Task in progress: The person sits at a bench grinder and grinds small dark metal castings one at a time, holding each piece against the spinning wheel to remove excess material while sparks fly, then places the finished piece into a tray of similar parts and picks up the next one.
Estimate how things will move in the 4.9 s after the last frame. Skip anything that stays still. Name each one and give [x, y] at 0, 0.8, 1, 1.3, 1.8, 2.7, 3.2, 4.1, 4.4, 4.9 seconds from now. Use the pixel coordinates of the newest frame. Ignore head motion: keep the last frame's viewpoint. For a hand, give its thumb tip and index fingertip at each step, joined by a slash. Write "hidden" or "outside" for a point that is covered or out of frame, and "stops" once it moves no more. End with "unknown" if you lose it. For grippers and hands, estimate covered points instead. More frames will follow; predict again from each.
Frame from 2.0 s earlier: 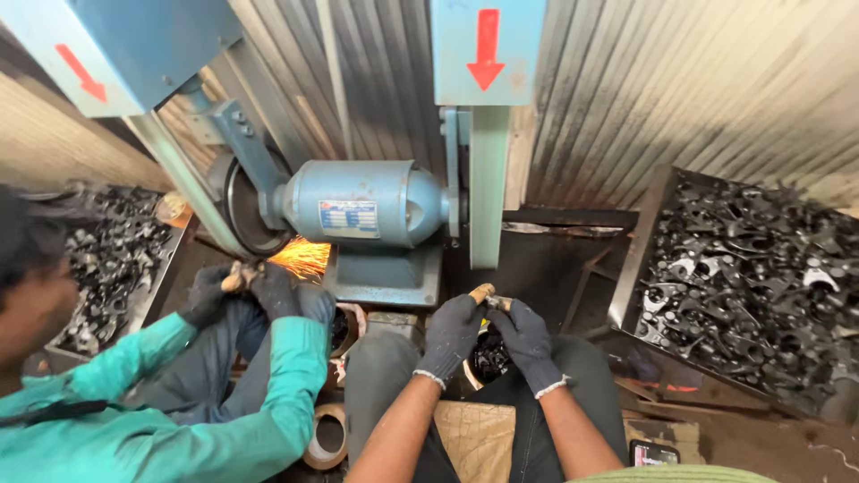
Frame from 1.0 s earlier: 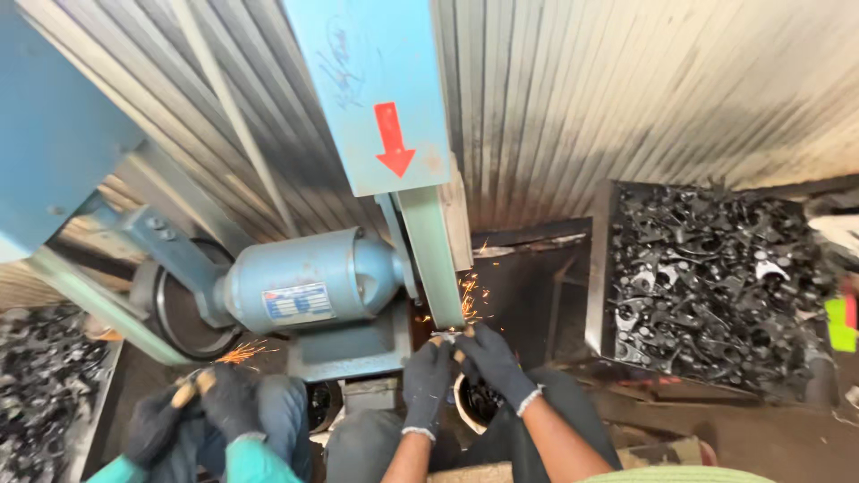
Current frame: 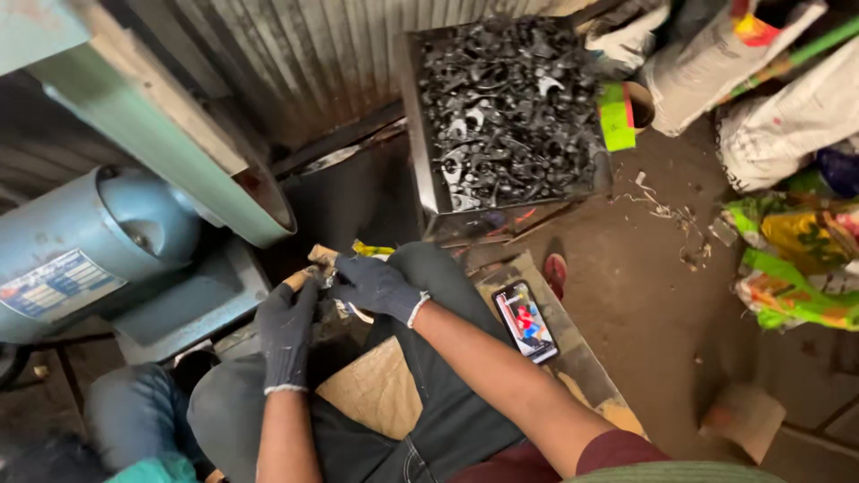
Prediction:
small dark metal fork casting: [323, 275] [310, 283] [284, 266] [271, 243] [284, 249] [267, 252] [298, 265] [300, 256] [304, 249] [289, 227]
left hand: [314, 277]/[308, 270] [301, 290]/[315, 280] [278, 262]/[294, 262] [266, 242]/[281, 239] [276, 256]/[294, 250] [263, 248]/[281, 246] [290, 262]/[305, 264] [285, 252]/[299, 256] [299, 255]/[309, 279] [293, 244]/[310, 237]
right hand: [321, 289]/[315, 259] [310, 314]/[284, 282] [281, 267]/[267, 260] [272, 260]/[266, 258] [292, 264]/[279, 260] [272, 258]/[258, 251] [301, 288]/[279, 263] [294, 267]/[282, 243] [299, 243]/[297, 220] [283, 204]/[274, 199]

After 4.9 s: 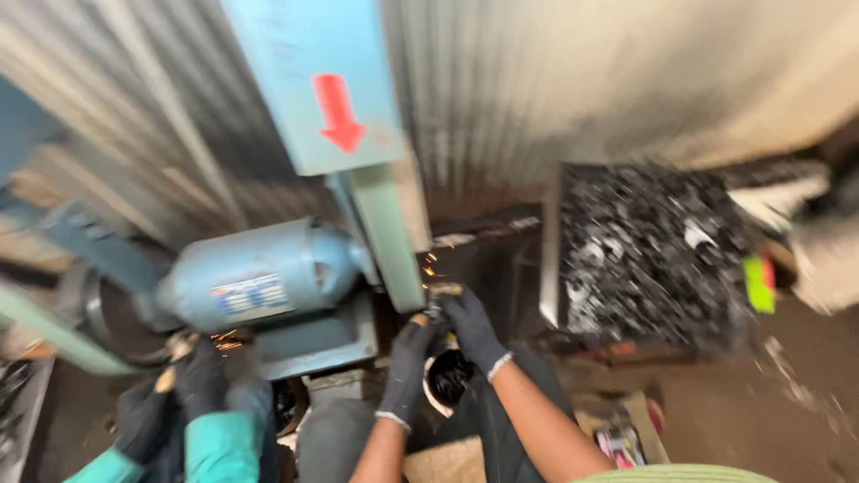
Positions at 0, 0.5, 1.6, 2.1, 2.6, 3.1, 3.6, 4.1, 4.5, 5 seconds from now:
small dark metal fork casting: hidden hidden [436, 330] [419, 319] [422, 330] [453, 319] [431, 312] [431, 334] [422, 320] [430, 331]
left hand: [431, 324]/[445, 322] [466, 358]/[457, 355] [423, 347]/[416, 342] [412, 314]/[408, 331] [413, 330]/[410, 326] [441, 325]/[442, 311] [429, 312]/[424, 332] [422, 333]/[424, 325] [416, 322]/[418, 338] [423, 337]/[421, 321]
right hand: [439, 291]/[431, 284] [588, 267]/[587, 253] [440, 338]/[429, 338] [423, 320]/[420, 324] [434, 326]/[427, 322] [454, 319]/[448, 313] [437, 312]/[431, 306] [440, 329]/[436, 328] [424, 315]/[426, 318] [435, 331]/[433, 327]

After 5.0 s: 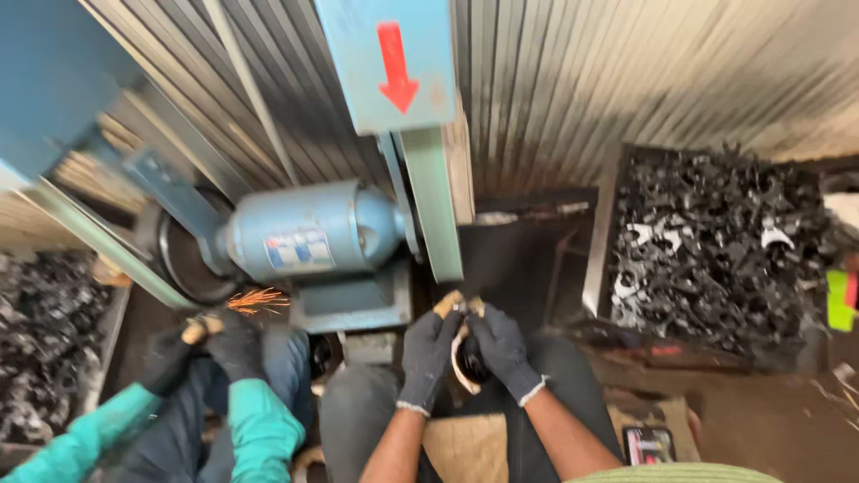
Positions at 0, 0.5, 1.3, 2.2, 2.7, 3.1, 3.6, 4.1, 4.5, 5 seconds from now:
small dark metal fork casting: [464, 307] [462, 294] [445, 303] [459, 310] [452, 290] [462, 287] [471, 305] [478, 332] [454, 294] [467, 313]
left hand: [457, 312]/[456, 297] [457, 293]/[451, 314] [444, 297]/[439, 293] [444, 306]/[447, 303] [444, 292]/[448, 301] [457, 290]/[460, 294] [466, 299]/[466, 298] [477, 334]/[486, 338] [449, 290]/[464, 298] [460, 312]/[468, 316]
right hand: [469, 308]/[468, 304] [462, 289]/[457, 287] [451, 303]/[447, 303] [468, 304]/[464, 312] [456, 290]/[455, 296] [470, 282]/[465, 287] [467, 315]/[472, 283] [473, 356]/[460, 316] [450, 300]/[440, 295] [454, 315]/[442, 295]

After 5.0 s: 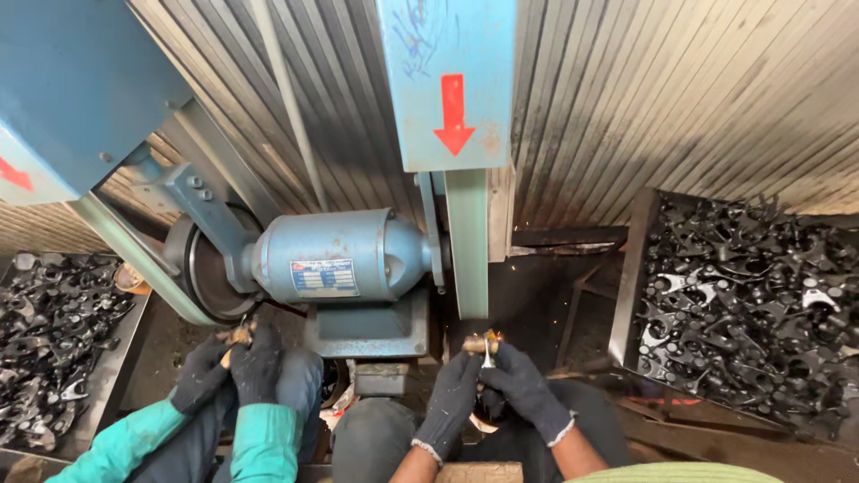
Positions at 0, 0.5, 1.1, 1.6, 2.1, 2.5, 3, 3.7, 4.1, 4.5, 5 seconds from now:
small dark metal fork casting: [487, 353] [478, 336] [479, 328] [477, 330] [491, 344] [490, 345] [496, 318] hidden hidden hidden hidden
left hand: [481, 352]/[488, 356] [473, 338]/[484, 333] [474, 328]/[479, 336] [473, 333]/[485, 338] [481, 350]/[487, 342] [479, 343]/[482, 330] [492, 334]/[504, 334] [526, 382]/[522, 368] [517, 382]/[530, 381] [508, 378]/[516, 365] [515, 388]/[510, 359]
right hand: [474, 354]/[462, 332] [479, 352]/[464, 329] [475, 345]/[467, 324] [470, 343]/[460, 332] [482, 351]/[482, 326] [501, 342]/[499, 325] [507, 308]/[500, 296] [658, 312]/[664, 309] [545, 367]/[541, 347] [525, 376]/[517, 359] [521, 384]/[521, 365]

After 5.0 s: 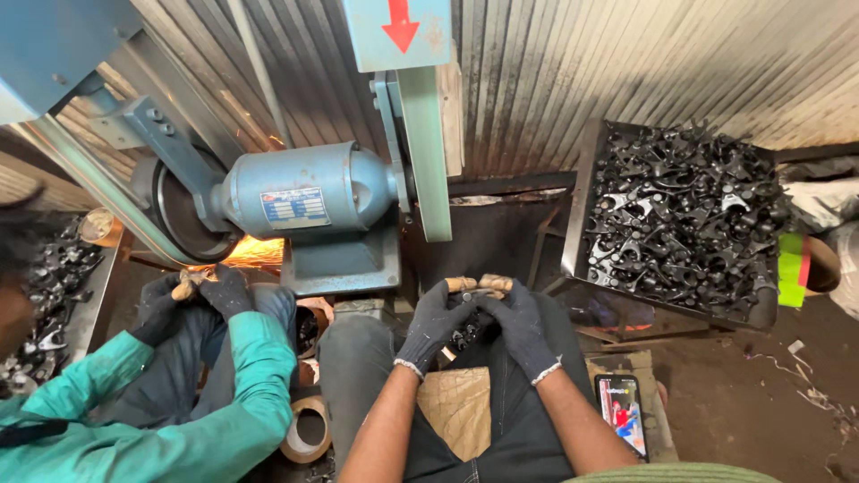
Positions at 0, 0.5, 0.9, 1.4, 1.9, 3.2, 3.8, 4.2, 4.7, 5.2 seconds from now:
small dark metal fork casting: [478, 293] [463, 278] [426, 262] [475, 262] [446, 257] [446, 268] [456, 260] [437, 255] [454, 253] [442, 270]
left hand: [478, 300]/[474, 277] [460, 299]/[449, 275] [417, 266]/[419, 276] [466, 264]/[460, 273] [444, 256]/[441, 269] [438, 259]/[441, 255] [449, 263]/[448, 269] [434, 254]/[428, 273] [450, 263]/[447, 254] [437, 269]/[435, 275]
right hand: [484, 297]/[483, 282] [468, 287]/[460, 290] [435, 257]/[429, 259] [479, 261]/[476, 255] [456, 258]/[452, 259] [451, 264]/[450, 267] [460, 261]/[461, 264] [443, 256]/[437, 256] [455, 251]/[449, 254] [447, 265]/[448, 271]

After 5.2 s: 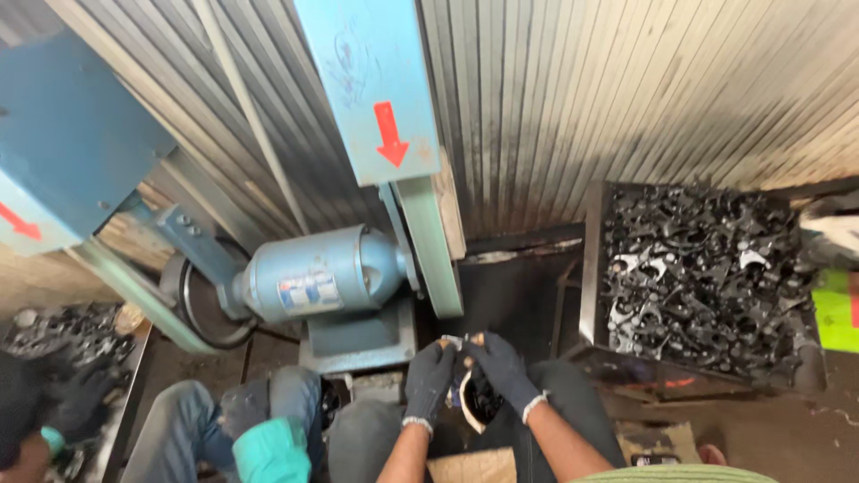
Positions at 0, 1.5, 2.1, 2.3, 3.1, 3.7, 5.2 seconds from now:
left hand: [453, 343]/[451, 348] [461, 344]/[467, 338] [459, 341]/[472, 342] [456, 329]/[461, 330] [451, 336]/[457, 340] [455, 331]/[467, 338] [484, 365]/[478, 349]
right hand: [462, 339]/[463, 345] [468, 374]/[472, 332] [458, 357]/[448, 338] [448, 333]/[443, 333] [448, 338]/[444, 333] [456, 339]/[443, 332] [579, 296]/[586, 276]

